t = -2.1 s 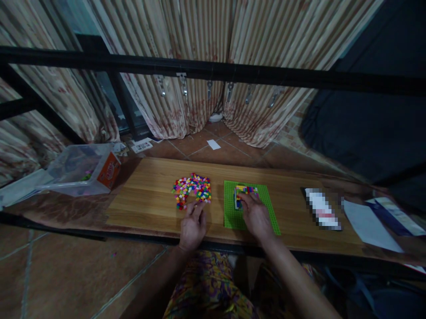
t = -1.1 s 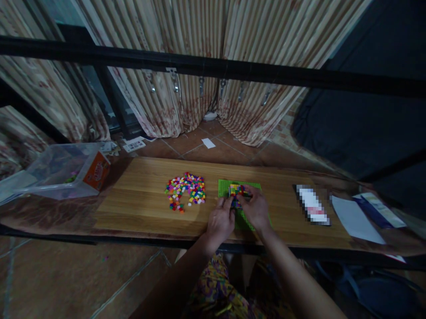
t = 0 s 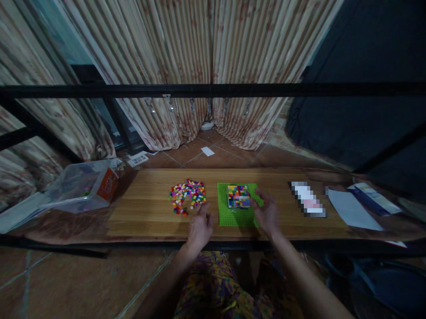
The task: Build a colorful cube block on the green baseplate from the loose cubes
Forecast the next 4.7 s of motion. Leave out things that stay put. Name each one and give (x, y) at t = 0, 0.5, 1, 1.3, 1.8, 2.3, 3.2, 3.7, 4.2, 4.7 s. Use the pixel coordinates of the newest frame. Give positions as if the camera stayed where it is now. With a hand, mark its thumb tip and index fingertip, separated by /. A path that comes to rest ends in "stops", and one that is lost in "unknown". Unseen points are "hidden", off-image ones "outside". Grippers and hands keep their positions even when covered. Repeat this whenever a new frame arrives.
left hand: (210, 215)/(212, 204) (185, 218)/(189, 214) (199, 209)/(202, 208) (223, 202)/(226, 199) (232, 197)/(231, 199) (231, 199)/(229, 197) (230, 195)/(230, 196) (229, 195)/(230, 197) (189, 210)/(192, 206) (192, 210)/(196, 209)
right hand: (253, 199)/(255, 192) (273, 209)/(271, 206) stops

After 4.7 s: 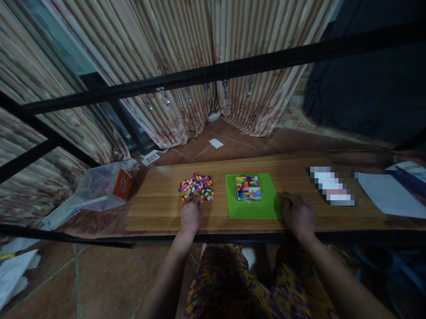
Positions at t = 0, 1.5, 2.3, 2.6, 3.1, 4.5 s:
left hand: (200, 204)/(204, 203) (239, 189)/(239, 191) (241, 188)/(238, 188) (241, 188)/(239, 188) (202, 200)/(203, 195) (240, 216)/(237, 214)
right hand: (287, 200)/(283, 196) (287, 199)/(282, 196) (287, 199)/(282, 196) (287, 200)/(282, 196) (287, 200)/(283, 197) (241, 215)/(240, 212)

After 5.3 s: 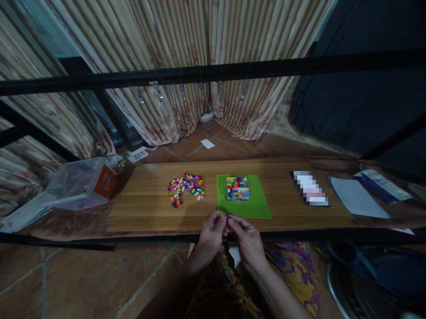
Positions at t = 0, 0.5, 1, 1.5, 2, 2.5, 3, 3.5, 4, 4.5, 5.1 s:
small purple cube: (228, 216) (227, 218) (237, 207) (231, 189) (232, 189) (231, 190) hidden hidden hidden hidden hidden
left hand: (228, 214)/(227, 221) (227, 215)/(225, 224) (216, 212)/(215, 216) (207, 210)/(206, 213) (207, 210)/(206, 214) (207, 211)/(207, 214) (207, 212)/(207, 214) (207, 212)/(207, 214) (207, 211)/(209, 212) (207, 213)/(208, 214) (207, 215)/(207, 217)
right hand: (229, 219)/(228, 220) (229, 220)/(226, 223) (239, 210)/(237, 207) (233, 191)/(230, 191) (233, 191)/(230, 192) (232, 191)/(231, 193) (234, 194)/(228, 191) (234, 195)/(228, 192) (236, 195)/(231, 189) (210, 216)/(207, 213) (212, 215)/(209, 216)

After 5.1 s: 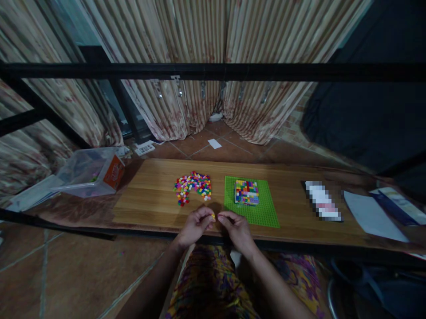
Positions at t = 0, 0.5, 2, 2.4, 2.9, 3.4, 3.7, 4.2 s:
small pink cube: (218, 215) (245, 194) hidden hidden hidden hidden hidden hidden
small yellow cube: (213, 215) (211, 212) (212, 211) (212, 211) (216, 219) (219, 215) (246, 196) hidden
right hand: (219, 217)/(216, 217) (247, 196)/(243, 196) (249, 201)/(240, 193) (233, 214)/(226, 203) (219, 222)/(212, 220) (223, 216)/(219, 218) (249, 198)/(245, 197) (247, 194)/(244, 194)

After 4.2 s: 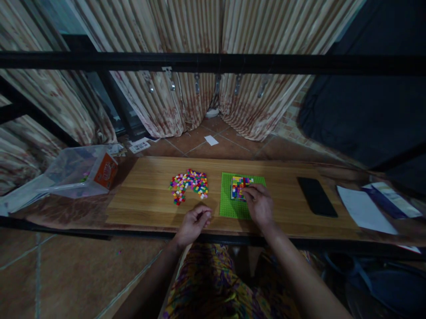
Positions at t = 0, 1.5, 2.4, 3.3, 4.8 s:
small green cube: hidden hidden hidden (201, 204) (211, 204)
small orange cube: hidden hidden hidden (210, 202) (245, 189)
left hand: (211, 214)/(212, 214) (173, 208)/(170, 199) (179, 202)/(181, 196) (200, 203)/(200, 210) (211, 205)/(212, 205)
right hand: (243, 192)/(241, 191) (208, 207)/(205, 198) (196, 199)/(194, 199) (212, 205)/(210, 201) (245, 191)/(245, 188)

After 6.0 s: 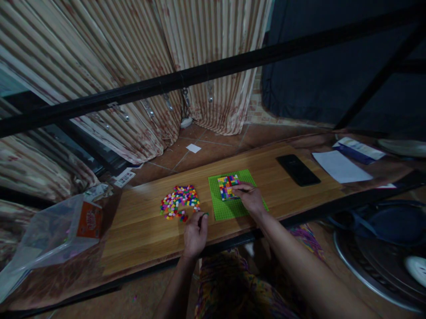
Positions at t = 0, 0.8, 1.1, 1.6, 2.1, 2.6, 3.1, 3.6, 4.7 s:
small green cube: (206, 215) (206, 216) (206, 216) (207, 215) (217, 212) (226, 208) (235, 190) (235, 190) hidden
left hand: (206, 217)/(208, 217) (206, 218)/(207, 216) (206, 218)/(208, 216) (205, 218)/(209, 216) (204, 219)/(205, 227) stops
right hand: (232, 189)/(233, 187) (233, 190)/(232, 188) (233, 191)/(232, 189) (225, 207)/(221, 200) (207, 221)/(204, 225) (228, 212)/(226, 210) (238, 192)/(237, 190) (236, 190)/(236, 188) (228, 204)/(222, 200)

